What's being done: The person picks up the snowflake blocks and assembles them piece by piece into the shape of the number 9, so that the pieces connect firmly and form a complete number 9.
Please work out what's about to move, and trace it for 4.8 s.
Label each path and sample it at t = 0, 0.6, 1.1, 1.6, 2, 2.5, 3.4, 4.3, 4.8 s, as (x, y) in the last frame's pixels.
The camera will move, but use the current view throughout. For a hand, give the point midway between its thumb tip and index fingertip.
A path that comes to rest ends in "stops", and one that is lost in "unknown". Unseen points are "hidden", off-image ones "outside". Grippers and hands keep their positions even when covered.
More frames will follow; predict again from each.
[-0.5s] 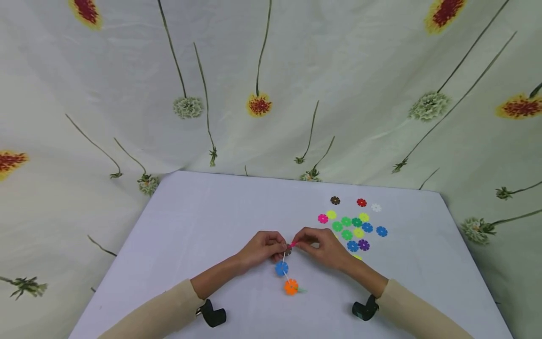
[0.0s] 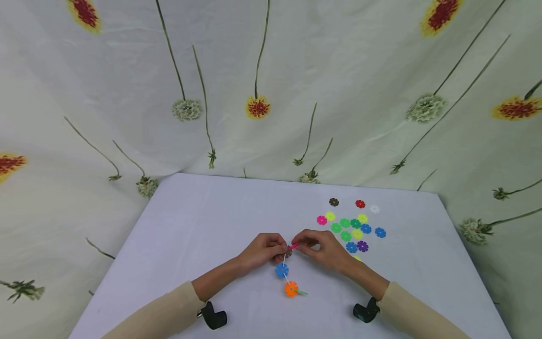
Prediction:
multicolored snowflake block chain: (282, 270) (277, 270) (278, 270) (279, 269) (277, 269) (278, 269) (287, 271) (294, 281) (290, 283)
pink snowflake block: (293, 246) (288, 245) (288, 243) (288, 243) (288, 243) (289, 244) (287, 247) (286, 257) (282, 258)
pink snowflake block: (322, 220) (322, 220) (322, 219) (317, 220) (309, 230) (299, 237) (294, 239) (290, 247) (286, 249)
right hand: (285, 246) (304, 225) (310, 218) (306, 218) (297, 227) (288, 233) (285, 234) (282, 239) (292, 232)

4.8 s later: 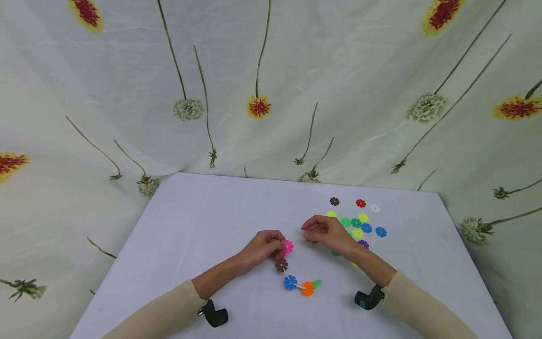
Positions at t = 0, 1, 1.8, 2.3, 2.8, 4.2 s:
yellow snowflake block: hidden (331, 238) (316, 237) (299, 243) (295, 246) (294, 250)
right hand: (293, 231) (320, 238) (306, 234) (290, 240) (286, 246) (294, 241)

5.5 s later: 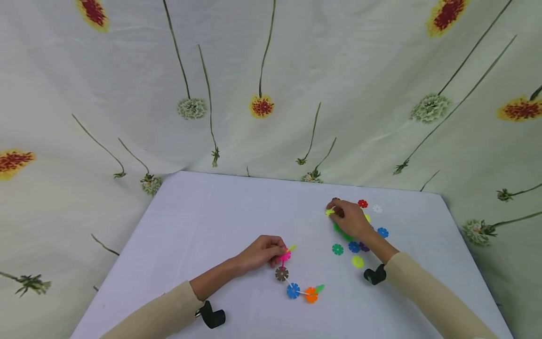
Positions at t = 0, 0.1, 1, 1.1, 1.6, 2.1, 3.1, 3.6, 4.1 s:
multicolored snowflake block chain: (293, 291) (293, 291) (293, 290) (293, 289) (291, 290) (290, 293) (307, 294) (303, 298) (298, 297)
pink snowflake block: (283, 264) (283, 263) (282, 262) (282, 262) (282, 263) (283, 266) (290, 276) (285, 278) (281, 278)
pink snowflake block: (285, 254) (286, 254) (286, 254) (286, 254) (285, 255) (287, 258) (288, 266) (284, 268) (280, 268)
yellow snowflake block: (292, 249) (293, 248) (294, 247) (293, 247) (292, 249) (293, 252) (292, 257) (287, 260) (283, 259)
yellow snowflake block: (330, 212) (330, 212) (311, 235) (308, 238) (300, 244) (300, 247) (296, 248) (292, 251) (287, 249)
left hand: (274, 254) (275, 253) (276, 251) (276, 251) (276, 252) (279, 254) (284, 248) (280, 249) (276, 249)
right hand: (318, 213) (317, 213) (301, 231) (298, 233) (291, 239) (289, 242) (288, 242) (292, 236) (315, 218)

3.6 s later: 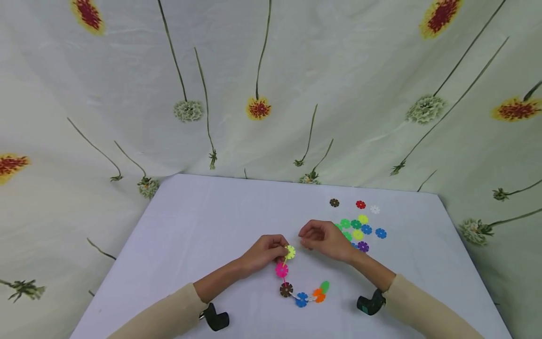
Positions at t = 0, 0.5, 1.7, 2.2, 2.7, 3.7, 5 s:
light green snowflake block: (339, 227) hidden (330, 227) (311, 239) (297, 247) stops
right hand: (290, 238) (313, 219) (319, 226) (301, 236) (290, 246) (287, 250) (323, 247)

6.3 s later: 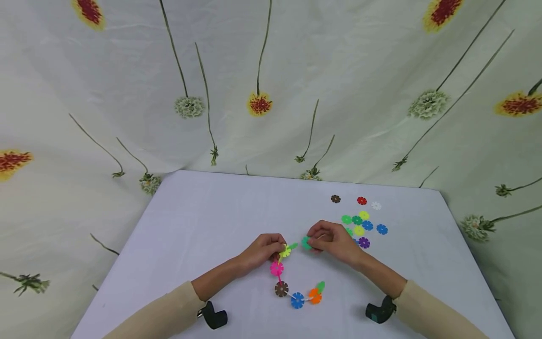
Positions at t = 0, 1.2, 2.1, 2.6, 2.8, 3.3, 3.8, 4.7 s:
multicolored snowflake block chain: (297, 300) (300, 303) (322, 288) (322, 291) (321, 290) (316, 293) stops
pink snowflake block: (279, 279) (281, 282) (300, 284) (298, 291) (298, 291) (292, 292) stops
pink snowflake block: (277, 268) (279, 272) (294, 277) (292, 285) (292, 284) (285, 285) stops
yellow snowflake block: (280, 260) (282, 264) (293, 267) (290, 275) (289, 275) (283, 276) stops
yellow snowflake block: (285, 251) (287, 255) (292, 257) (288, 265) (287, 264) (281, 266) stops
light green snowflake block: (293, 247) (293, 251) (295, 248) (292, 255) (290, 255) (286, 256) stops
dark green snowflake block: (307, 243) (302, 249) (302, 243) (298, 248) (295, 247) (292, 249) stops
left hand: (275, 249) (278, 252) (280, 250) (286, 244) (284, 245) (280, 246) stops
right hand: (298, 238) (292, 244) (293, 234) (292, 240) (300, 237) (334, 232) (336, 232) (327, 230)

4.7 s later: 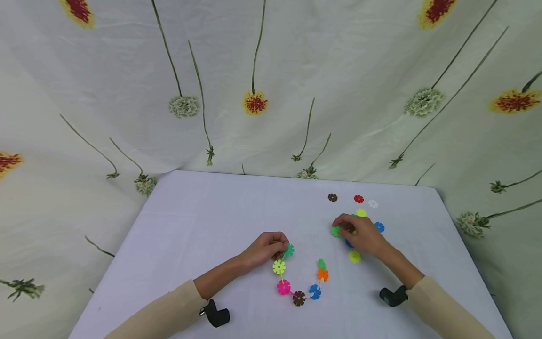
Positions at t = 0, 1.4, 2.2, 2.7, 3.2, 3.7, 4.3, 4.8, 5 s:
light green snowflake block: (336, 231) (296, 243) (295, 246) (295, 247) (295, 243) stops
light green snowflake block: (343, 218) (343, 218) (343, 218) (343, 218) (344, 217) (344, 216) (338, 214) (330, 221) (323, 226)
right hand: (325, 229) (287, 244) (288, 248) (287, 249) (311, 228) (332, 215) (326, 215) (318, 220) (310, 224)

